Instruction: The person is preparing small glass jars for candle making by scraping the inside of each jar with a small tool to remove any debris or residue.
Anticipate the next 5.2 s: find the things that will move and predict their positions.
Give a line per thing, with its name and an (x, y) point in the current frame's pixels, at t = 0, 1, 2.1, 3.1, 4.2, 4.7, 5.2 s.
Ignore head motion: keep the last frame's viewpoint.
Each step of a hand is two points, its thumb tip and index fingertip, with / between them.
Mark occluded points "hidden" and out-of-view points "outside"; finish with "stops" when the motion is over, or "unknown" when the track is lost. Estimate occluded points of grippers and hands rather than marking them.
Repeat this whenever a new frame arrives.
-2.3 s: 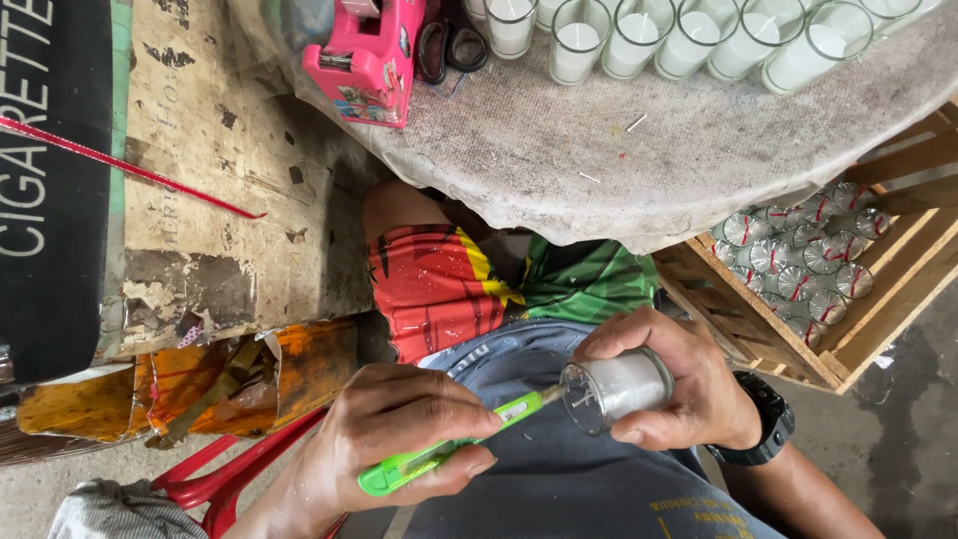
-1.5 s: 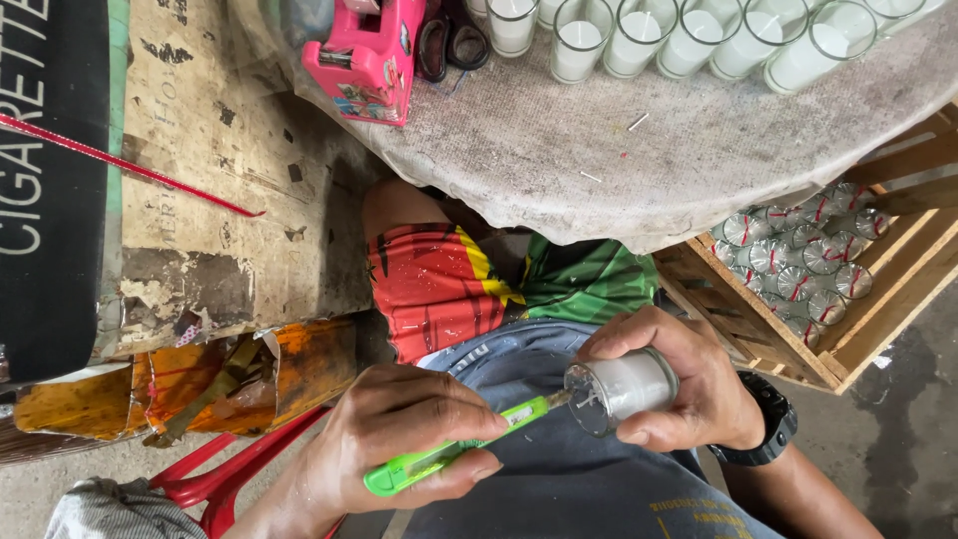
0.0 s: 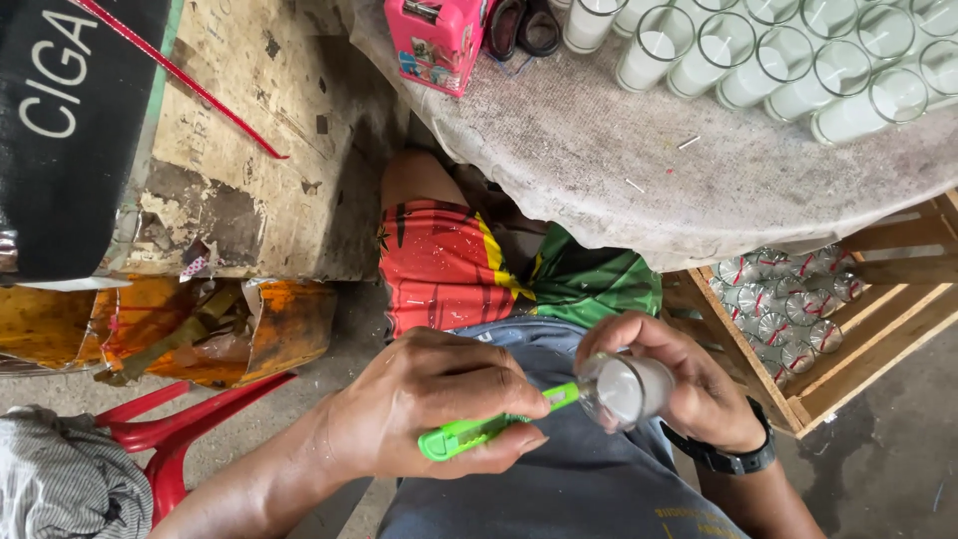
green utility knife: (501, 419) (559, 439) (569, 450) (563, 447) (430, 405) outside (69, 486)
small glass candle jar: (626, 389) (629, 377) (631, 391) (641, 384) (638, 351) (398, 377) (346, 341)
left hand: (543, 430)/(537, 412) (594, 487)/(592, 435) (591, 509)/(594, 452) (593, 503)/(593, 445) (462, 441)/(489, 364) outside (61, 494)/(129, 455)
right hand: (672, 388)/(602, 357) (638, 425)/(608, 332) (645, 437)/(603, 346) (627, 416)/(640, 339) (622, 392)/(655, 311) (394, 393)/(377, 334) (352, 362)/(318, 311)

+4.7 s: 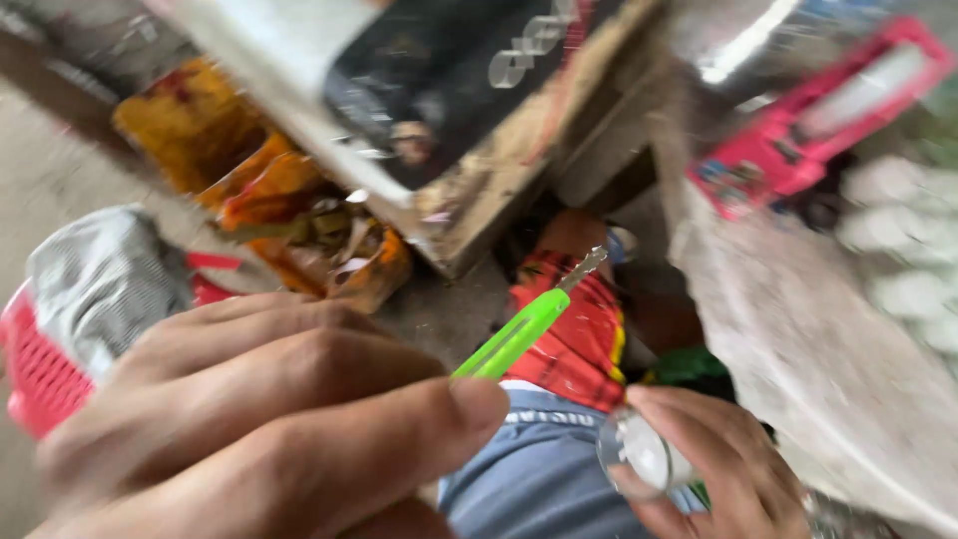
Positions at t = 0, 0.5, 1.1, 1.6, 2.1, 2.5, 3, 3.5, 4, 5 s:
green utility knife: (476, 367) (358, 374) (371, 381) (402, 399) (394, 408) (383, 381) (397, 379) (398, 378) (406, 382) (415, 402)
small glass candle jar: (644, 454) (549, 369) (550, 408) (557, 409) (554, 403) (567, 417) (583, 412) (598, 425) (615, 424) (588, 417)
left hand: (474, 468)/(505, 369) (371, 385)/(415, 379) (380, 389)/(423, 384) (407, 411)/(449, 409) (396, 410)/(438, 421) (388, 387)/(438, 393) (399, 390)/(446, 398) (405, 390)/(449, 396) (408, 401)/(463, 394) (423, 416)/(464, 415)
right hand: (620, 462)/(649, 405) (535, 387)/(543, 328) (546, 447)/(547, 361) (556, 449)/(566, 368) (549, 433)/(559, 366) (565, 469)/(582, 372) (591, 443)/(596, 373) (623, 452)/(611, 390) (632, 462)/(634, 398) (626, 404)/(577, 398)

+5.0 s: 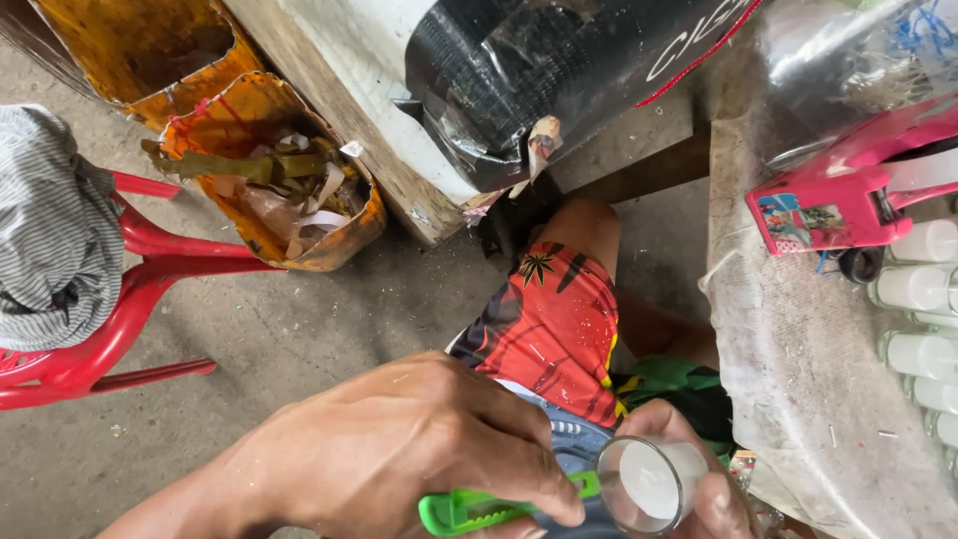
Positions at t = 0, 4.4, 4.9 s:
right hand: (715, 482)/(628, 445) outside outside

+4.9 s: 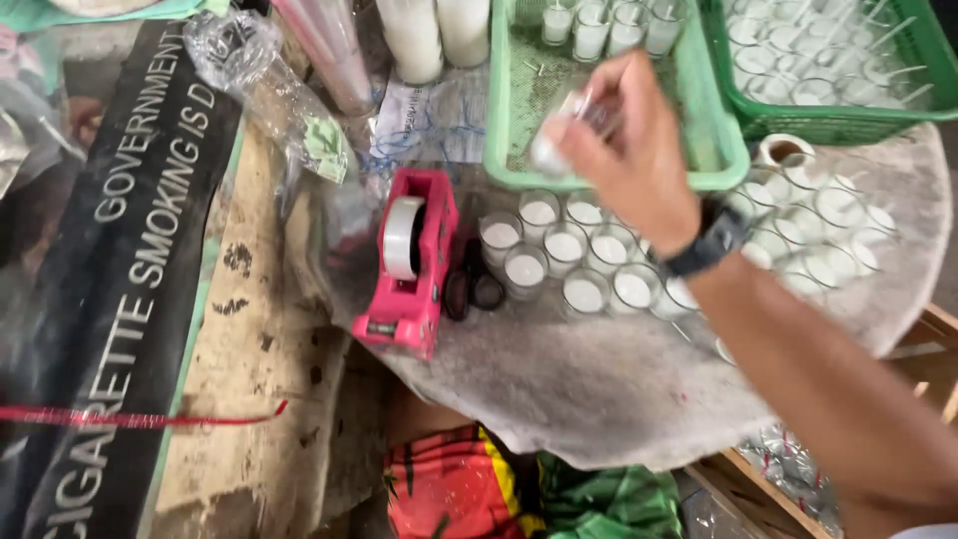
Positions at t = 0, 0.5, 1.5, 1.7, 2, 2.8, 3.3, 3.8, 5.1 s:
small glass candle jar: (572, 135) outside outside outside outside outside outside outside outside
right hand: (559, 129)/(586, 104) outside outside outside outside outside outside outside outside

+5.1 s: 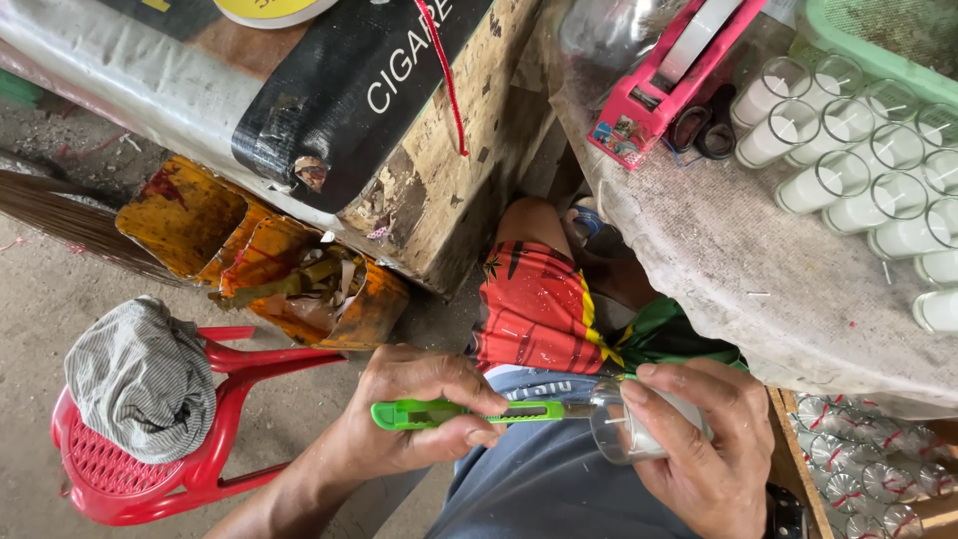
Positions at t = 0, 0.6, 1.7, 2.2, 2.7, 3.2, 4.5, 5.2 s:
green utility knife: (473, 412) (478, 409) hidden hidden (511, 411) (487, 409) (494, 438) (483, 417)
small glass candle jar: (647, 419) (643, 424) hidden hidden (653, 416) (629, 411) (620, 419) (609, 427)
right hand: (624, 398)/(631, 383) (612, 426)/(646, 383) (674, 407)/(624, 369) (694, 435)/(638, 370) (644, 422)/(650, 386) (607, 421)/(637, 371) (596, 426)/(625, 383) (587, 435)/(597, 387)

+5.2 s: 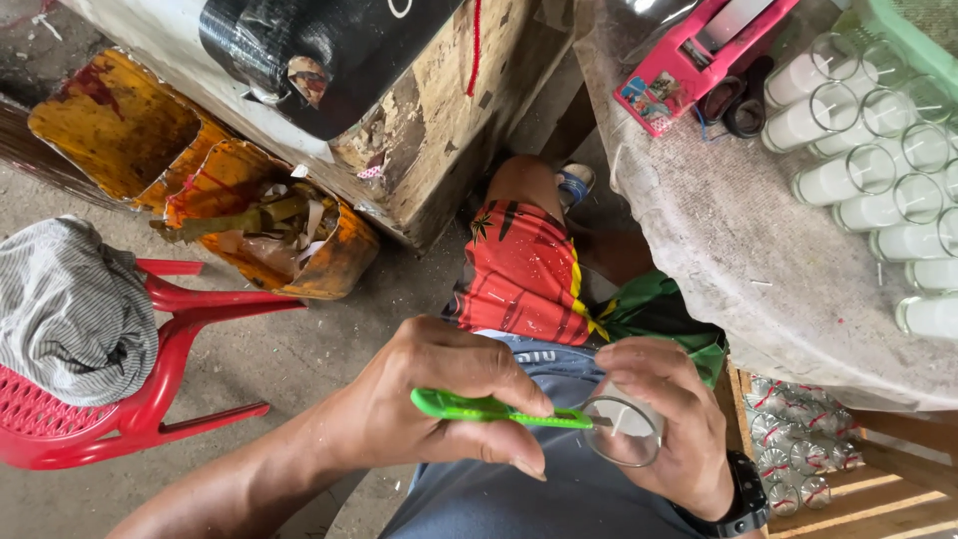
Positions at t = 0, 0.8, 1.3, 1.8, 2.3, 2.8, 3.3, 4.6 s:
green utility knife: (506, 412) (513, 407) (511, 415) (508, 423) (526, 458) (533, 464) (540, 463) (523, 424)
small glass candle jar: (626, 422) (603, 426) (590, 425) (598, 420) (608, 420) (640, 423) (657, 429) (637, 388)
left hand: (538, 467)/(544, 409) (551, 451)/(546, 411) (551, 446)/(537, 423) (541, 473)/(549, 426) (553, 514)/(572, 457) (559, 523)/(588, 463) (566, 526)/(595, 459) (557, 473)/(576, 410)
right hand: (599, 427)/(618, 378) (593, 437)/(590, 387) (580, 438)/(569, 385) (589, 431)/(584, 382) (601, 441)/(595, 384) (626, 427)/(643, 395) (633, 422)/(676, 403) (613, 395)/(635, 336)

